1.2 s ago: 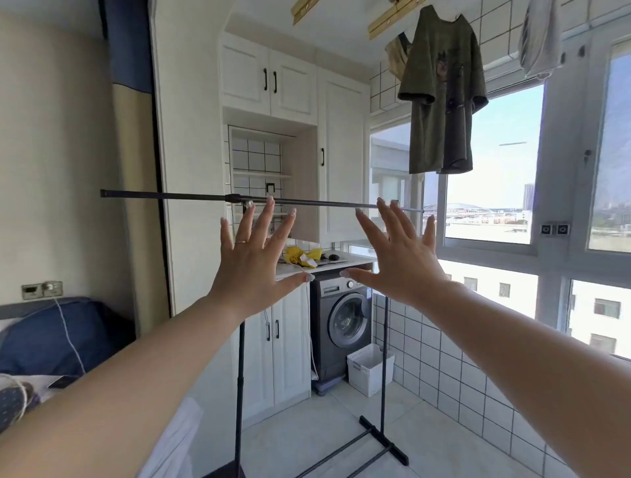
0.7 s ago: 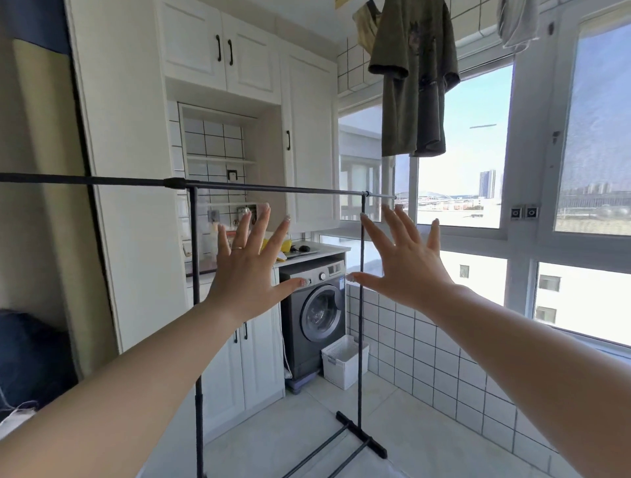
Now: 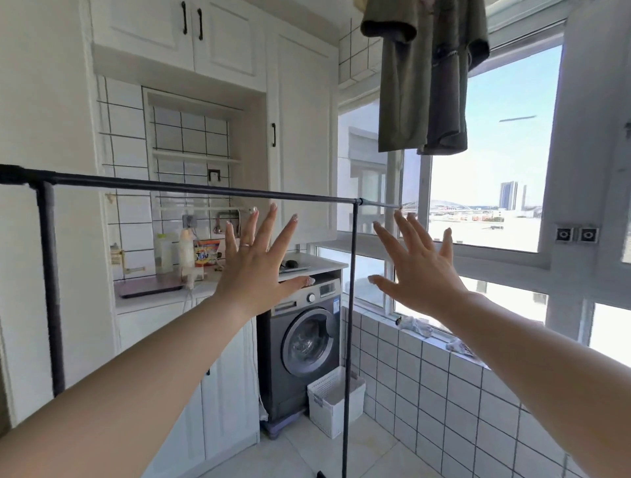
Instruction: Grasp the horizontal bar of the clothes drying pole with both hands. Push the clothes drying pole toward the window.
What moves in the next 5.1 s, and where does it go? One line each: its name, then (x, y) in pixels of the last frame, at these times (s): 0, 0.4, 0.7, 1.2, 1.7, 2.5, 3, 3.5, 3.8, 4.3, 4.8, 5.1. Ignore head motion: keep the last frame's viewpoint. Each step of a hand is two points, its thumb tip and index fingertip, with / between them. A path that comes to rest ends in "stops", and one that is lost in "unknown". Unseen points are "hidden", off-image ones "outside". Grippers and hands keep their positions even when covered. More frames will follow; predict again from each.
black metal clothes drying rack: (251, 194) (251, 194) (251, 194) (251, 194) (247, 196) (291, 189) (365, 185) (501, 190) (615, 189) outside outside outside
left hand: (310, 275)/(292, 213) (345, 250)/(333, 209) (354, 232)/(348, 199) (349, 216)/(348, 188) (336, 206)/(328, 196) (357, 194)/(349, 189) (411, 188)/(403, 182) (526, 190)/(514, 182) (629, 186)/(613, 180) outside outside outside
right hand: (368, 273)/(377, 215) (386, 249)/(382, 212) (391, 233)/(387, 204) (376, 214)/(367, 195) (365, 207)/(354, 194) (398, 197)/(389, 191) (467, 193)/(457, 183) (608, 191)/(594, 179) outside outside outside outside

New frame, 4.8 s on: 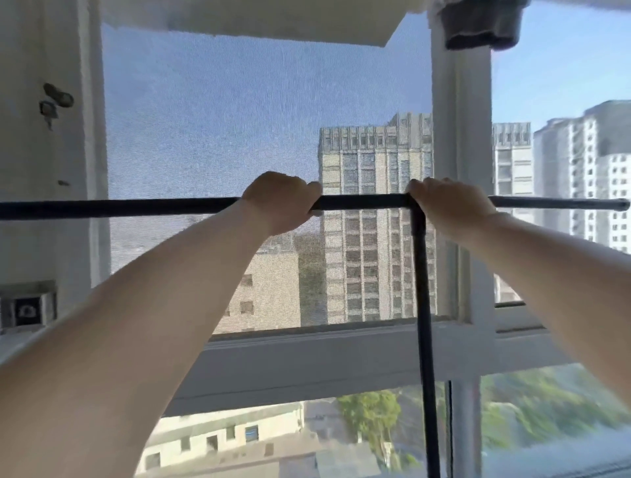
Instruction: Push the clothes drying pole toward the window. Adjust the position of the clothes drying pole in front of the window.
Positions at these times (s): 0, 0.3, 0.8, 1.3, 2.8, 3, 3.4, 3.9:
black metal clothes drying rack: (163, 207) (217, 221) (210, 224) (176, 226) outside outside outside outside
left hand: (323, 206)/(304, 194) (355, 221)/(336, 212) (346, 237)/(342, 192) (255, 231)/(250, 168) outside outside outside outside
right hand: (435, 206)/(415, 190) (452, 225)/(436, 209) (422, 245)/(399, 195) (278, 245)/(268, 175) outside outside outside outside

